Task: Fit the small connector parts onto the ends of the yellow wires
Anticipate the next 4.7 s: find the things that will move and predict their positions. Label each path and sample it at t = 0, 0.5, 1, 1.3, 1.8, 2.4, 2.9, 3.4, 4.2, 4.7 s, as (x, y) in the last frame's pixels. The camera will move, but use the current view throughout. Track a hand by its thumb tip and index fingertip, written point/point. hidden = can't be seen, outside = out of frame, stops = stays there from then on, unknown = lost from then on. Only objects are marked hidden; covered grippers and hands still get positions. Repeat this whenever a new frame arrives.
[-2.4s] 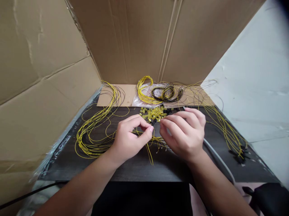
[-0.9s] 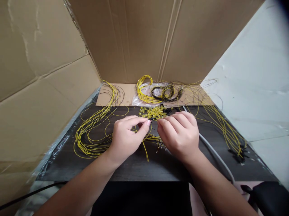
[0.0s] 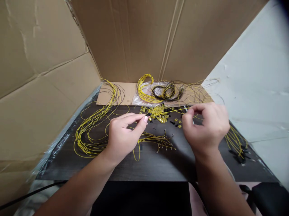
yellow wire: (165, 112) (165, 110) (156, 114) (170, 111) (188, 109) (155, 116) (183, 110) (207, 107) (189, 119) (191, 153)
small black connector: (148, 115) (148, 115) (150, 116) (149, 115) (146, 114) (149, 118) (148, 118) (148, 118) (152, 124) (166, 145)
thin black wire: hidden hidden hidden hidden hidden hidden hidden hidden (171, 116) (179, 130)
left hand: (146, 119)/(148, 119) (147, 119)/(149, 119) (147, 121)/(150, 118) (146, 121)/(150, 118) (144, 120)/(147, 118) (146, 124)/(149, 120) (145, 124)/(148, 119) (144, 124)/(147, 121) (148, 130)/(151, 127) (160, 146)/(167, 144)
right hand: (191, 112)/(190, 114) (189, 111)/(191, 98) (165, 121)/(159, 116) (189, 110)/(186, 105) (257, 103)/(254, 97) (164, 123)/(160, 119) (218, 106)/(221, 99) (282, 100)/(275, 101) (284, 101)/(266, 100) (191, 116)/(185, 94)

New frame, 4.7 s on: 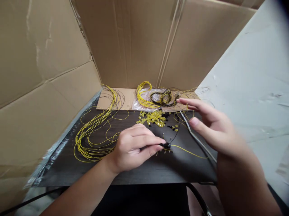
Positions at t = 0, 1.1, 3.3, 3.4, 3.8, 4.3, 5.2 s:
yellow wire: (187, 151) (191, 153) (193, 150) (191, 150) (183, 156) (165, 128) (208, 132)
small black connector: (166, 145) (152, 141) (152, 135) (154, 138) (160, 142) (140, 121) (123, 108)
thin black wire: (177, 132) (181, 138) (169, 129) (170, 131) hidden hidden hidden
left hand: (160, 147)/(167, 144) (149, 144)/(148, 146) (146, 134)/(149, 132) (147, 136)/(151, 134) (154, 144)/(157, 141) (139, 123)/(138, 124) (120, 111)/(119, 114)
right hand: (186, 119)/(181, 101) (200, 143)/(191, 132) unknown

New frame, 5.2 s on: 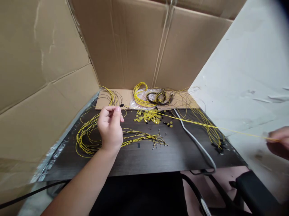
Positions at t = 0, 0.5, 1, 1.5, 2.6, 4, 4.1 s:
yellow wire: (194, 122) (201, 123) (175, 119) (171, 116) (191, 81) hidden hidden
small black connector: (121, 106) (128, 111) (156, 126) (162, 129) hidden hidden hidden
left hand: (119, 108)/(118, 111) (125, 113)/(126, 116) (150, 131)/(152, 128) (157, 137)/(161, 131) (190, 77)/(187, 82) (143, 132)/(142, 133) (142, 130)/(141, 132)

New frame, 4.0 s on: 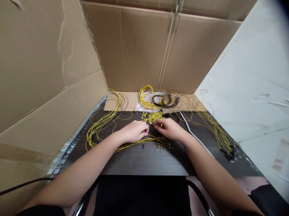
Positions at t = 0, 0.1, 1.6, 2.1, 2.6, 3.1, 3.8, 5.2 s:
yellow wire: hidden hidden hidden hidden (147, 130) (151, 131) (154, 122) (188, 127)
left hand: (148, 133)/(146, 135) (147, 132)/(146, 133) (150, 128)/(148, 131) (151, 129)/(149, 131) (150, 127)/(149, 129) (151, 134)/(149, 135) (150, 126)/(145, 134) (146, 123)/(139, 130)
right hand: (157, 127)/(154, 128) (158, 123)/(156, 125) (151, 127)/(150, 129) (151, 126)/(152, 129) (149, 129)/(151, 132) (151, 123)/(150, 128) (163, 113)/(163, 125) unknown

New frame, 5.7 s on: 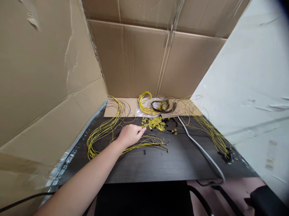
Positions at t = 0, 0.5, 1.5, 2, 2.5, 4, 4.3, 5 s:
yellow wire: (194, 128) (171, 101) (129, 133) (165, 126) (131, 129) (122, 128) (122, 127) (140, 128)
small connector part: hidden hidden hidden hidden hidden hidden (169, 122) (157, 123)
left hand: (146, 129)/(139, 136) (137, 124)/(147, 123) (108, 101)/(114, 113) (99, 103)/(104, 111) (105, 102)/(82, 100) (147, 128)/(148, 130) (146, 129)/(147, 132) (146, 127)/(147, 128)

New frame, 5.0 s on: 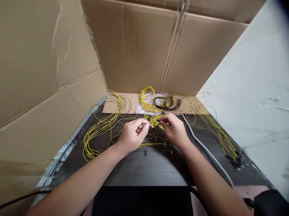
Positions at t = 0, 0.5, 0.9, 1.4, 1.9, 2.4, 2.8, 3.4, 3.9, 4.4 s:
yellow wire: (140, 127) (144, 128) (147, 129) (144, 127) (146, 129) (153, 130) (155, 131) (153, 133) stops
small connector part: (159, 122) (154, 126) (153, 128) (155, 128) (154, 130) (158, 128) (161, 127) (156, 131) stops
left hand: (147, 126)/(149, 127) (151, 130)/(150, 126) (152, 131)/(150, 130) (151, 128)/(146, 132) (153, 129)/(149, 134) (153, 129)/(150, 135) (152, 130)/(148, 137) (152, 129)/(147, 139) (153, 135)/(153, 138) (153, 135)/(152, 140)
right hand: (162, 121)/(160, 121) (157, 129)/(154, 127) (156, 132)/(153, 127) (161, 132)/(155, 128) (154, 133)/(154, 130) (159, 130)/(158, 129) (159, 129)/(160, 126) (155, 135)/(156, 132) stops

